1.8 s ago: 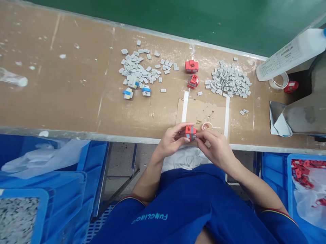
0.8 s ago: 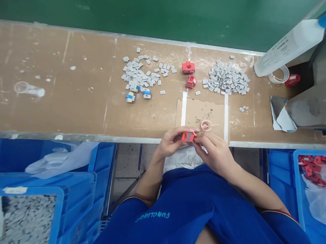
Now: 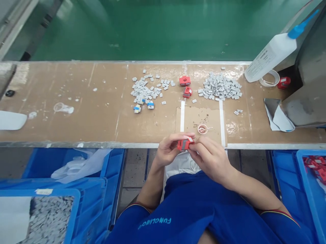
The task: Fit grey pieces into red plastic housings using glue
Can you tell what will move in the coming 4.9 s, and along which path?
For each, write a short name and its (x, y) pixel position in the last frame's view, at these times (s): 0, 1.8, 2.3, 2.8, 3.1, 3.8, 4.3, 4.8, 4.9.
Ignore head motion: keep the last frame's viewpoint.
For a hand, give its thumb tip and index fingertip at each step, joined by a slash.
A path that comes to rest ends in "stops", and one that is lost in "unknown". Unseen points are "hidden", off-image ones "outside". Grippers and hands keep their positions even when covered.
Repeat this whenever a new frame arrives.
red plastic housing with grey stripe: (187, 92) (175, 117) (175, 127) (183, 129) (185, 132) (190, 135) (190, 135) (184, 132) (183, 131)
thin white glue applicator stick: (207, 129) (207, 129) (205, 128) (205, 126) (208, 128) (194, 130) (193, 129) (203, 130) (203, 130)
left hand: (186, 149)/(188, 140) (184, 117)/(184, 110) (181, 129)/(175, 126) (185, 133)/(186, 123) (191, 136)/(187, 129) (193, 137)/(193, 129) (194, 137)/(193, 129) (187, 135)/(186, 124) (185, 134)/(184, 121)
right hand: (191, 147)/(191, 154) (272, 144)/(269, 142) (206, 127)/(204, 128) (206, 127)/(207, 130) (211, 129)/(215, 133) (197, 131)/(201, 135) (196, 132)/(199, 136) (203, 133)/(205, 121) (213, 119)/(210, 111)

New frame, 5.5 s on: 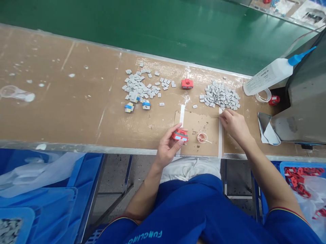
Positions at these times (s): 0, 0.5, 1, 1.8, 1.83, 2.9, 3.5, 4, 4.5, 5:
red plastic housing with grey stripe: (180, 136) (182, 138) (184, 141) (182, 139) (182, 139) (182, 142) (181, 153) (178, 164) (181, 157) (177, 154)
left hand: (183, 142)/(181, 125) (186, 146)/(185, 128) (187, 149)/(188, 134) (187, 145)/(189, 133) (187, 145)/(189, 133) (185, 149)/(188, 137) (183, 160)/(187, 146) (181, 174)/(185, 155) (185, 169)/(188, 151) (178, 165)/(180, 146)
right hand: (221, 117)/(220, 119) (222, 122)/(220, 123) (193, 142)/(191, 143) (189, 140)/(187, 145) (189, 140)/(187, 144) (189, 144)/(188, 149) (189, 156)/(185, 159) (187, 169)/(182, 171) (189, 162)/(189, 169) (184, 167)/(182, 158)

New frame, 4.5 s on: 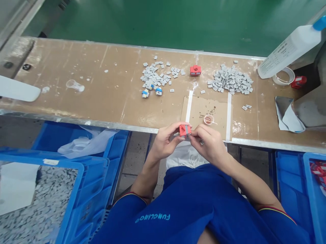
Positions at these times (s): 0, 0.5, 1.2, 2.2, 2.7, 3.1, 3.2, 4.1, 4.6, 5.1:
red plastic housing with grey stripe: (185, 130) (181, 125) (203, 127) outside hidden hidden hidden hidden hidden hidden
red plastic housing with grey stripe: (195, 70) (195, 70) (195, 70) (195, 70) (195, 70) (194, 77) (193, 81) (192, 118) (192, 123) (195, 124)
left hand: (188, 140)/(192, 125) (181, 133)/(184, 119) (196, 134)/(197, 122) unknown
right hand: (193, 135)/(193, 142) (187, 138)/(186, 128) (199, 134)/(201, 116) outside unknown

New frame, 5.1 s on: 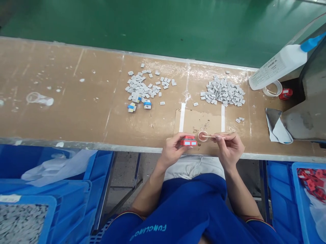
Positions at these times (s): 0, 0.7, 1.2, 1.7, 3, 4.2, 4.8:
red plastic housing with grey stripe: (189, 141) (189, 142) (188, 141) (183, 137) stops
thin white glue applicator stick: (210, 136) (196, 140) (197, 138) (207, 138) stops
left hand: (193, 147)/(191, 138) (193, 147)/(193, 137) (192, 146)/(192, 137) (187, 143)/(187, 131) (185, 143)/(186, 130) (187, 144)/(190, 131) (186, 145)/(188, 129)
right hand: (215, 137)/(219, 141) (198, 142)/(201, 144) (203, 140)/(206, 142) (213, 133)/(212, 126) (221, 111)/(218, 112) (190, 138)/(188, 142) (190, 140)/(186, 139)

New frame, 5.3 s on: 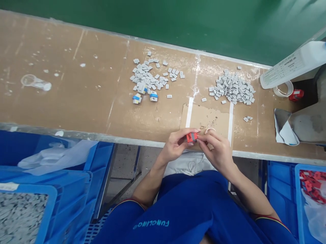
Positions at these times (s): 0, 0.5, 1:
right hand: (199, 139)/(195, 141) (200, 146)/(197, 147) (196, 143)/(195, 148)

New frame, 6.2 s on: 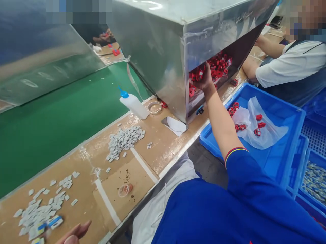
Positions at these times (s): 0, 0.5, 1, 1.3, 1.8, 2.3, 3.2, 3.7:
thin white glue applicator stick: (126, 189) (126, 189) (126, 189) (126, 189) (126, 189) (126, 189) (120, 190) (131, 183)
handful of red plastic housings: (198, 74) (204, 75) (134, 167) (79, 173) (82, 177) stops
red plastic housing with grey stripe: hidden hidden hidden hidden (78, 182) (66, 213) (113, 211) (116, 210)
right hand: (193, 59)/(193, 67) (204, 55)/(201, 70) (126, 171)/(125, 165) (81, 183)/(80, 179) (85, 185)/(68, 175) (131, 191)/(126, 183) (117, 192)/(120, 194) (129, 184)/(135, 181)

